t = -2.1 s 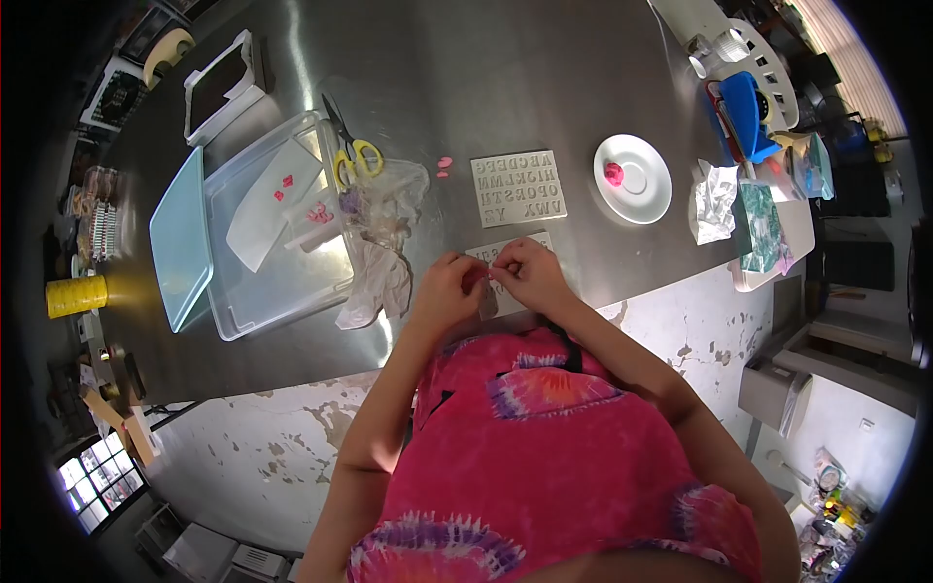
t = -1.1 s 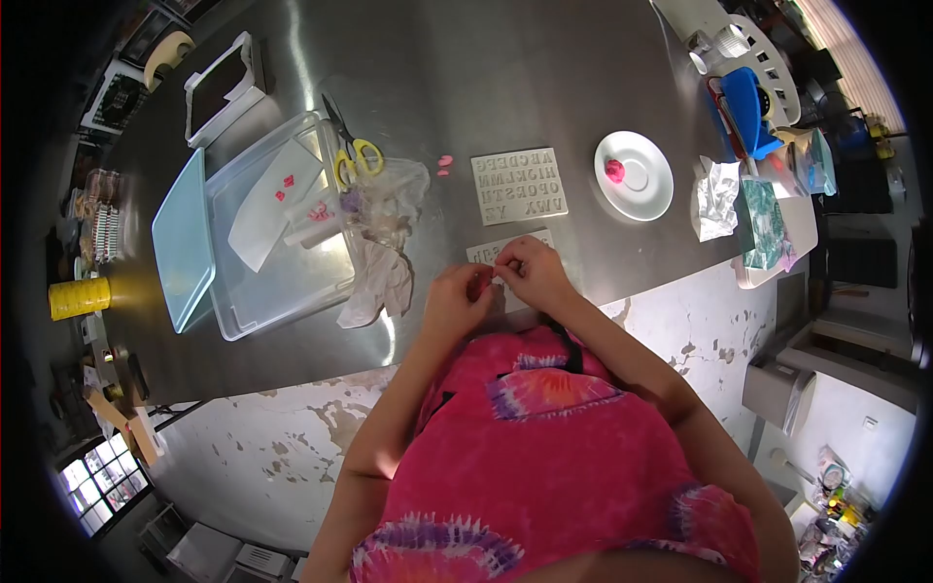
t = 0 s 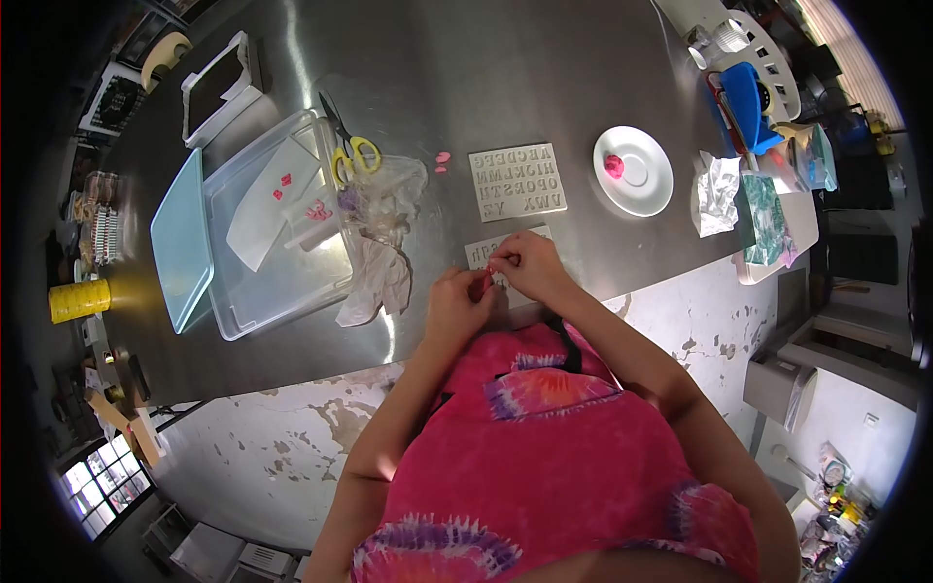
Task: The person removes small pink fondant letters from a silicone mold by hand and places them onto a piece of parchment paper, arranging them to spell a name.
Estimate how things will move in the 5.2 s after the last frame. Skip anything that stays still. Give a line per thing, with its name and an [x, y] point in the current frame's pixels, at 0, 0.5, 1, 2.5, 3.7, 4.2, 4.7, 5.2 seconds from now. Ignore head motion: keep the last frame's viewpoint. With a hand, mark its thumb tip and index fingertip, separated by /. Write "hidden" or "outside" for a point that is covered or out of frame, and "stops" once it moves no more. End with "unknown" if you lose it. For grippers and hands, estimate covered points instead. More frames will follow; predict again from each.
small piece of pink fondant: [483, 283] [486, 284] [492, 288] [489, 270] [512, 258] [511, 258] [517, 260] [505, 263]
left hand: [494, 291]/[484, 274] [501, 291]/[486, 275] [482, 264]/[470, 259] [486, 275]/[479, 275] [485, 267]/[475, 268] stops

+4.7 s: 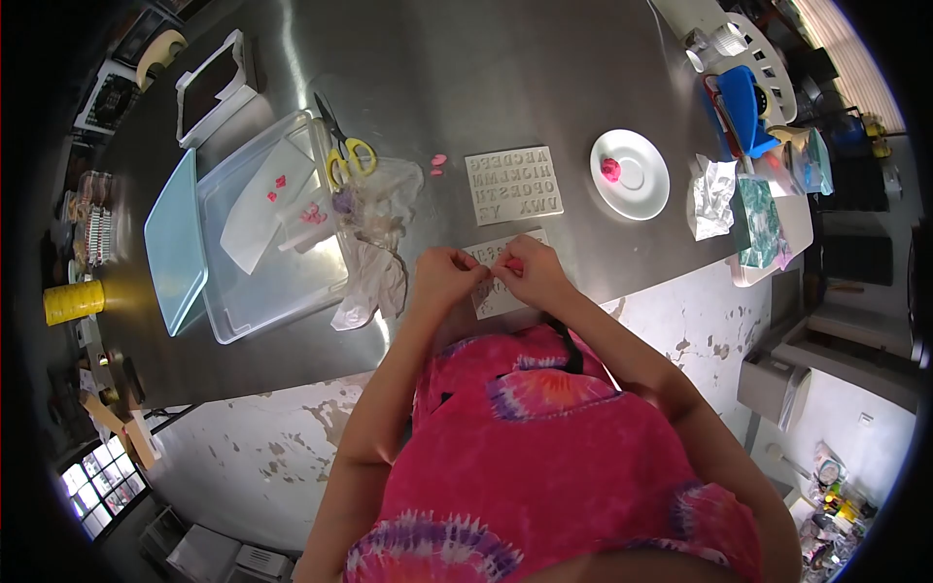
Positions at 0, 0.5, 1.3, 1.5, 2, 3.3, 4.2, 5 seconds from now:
small piece of pink fondant: [513, 264] [501, 267] [503, 265] [504, 265] [496, 262] hidden [492, 274] [507, 259]

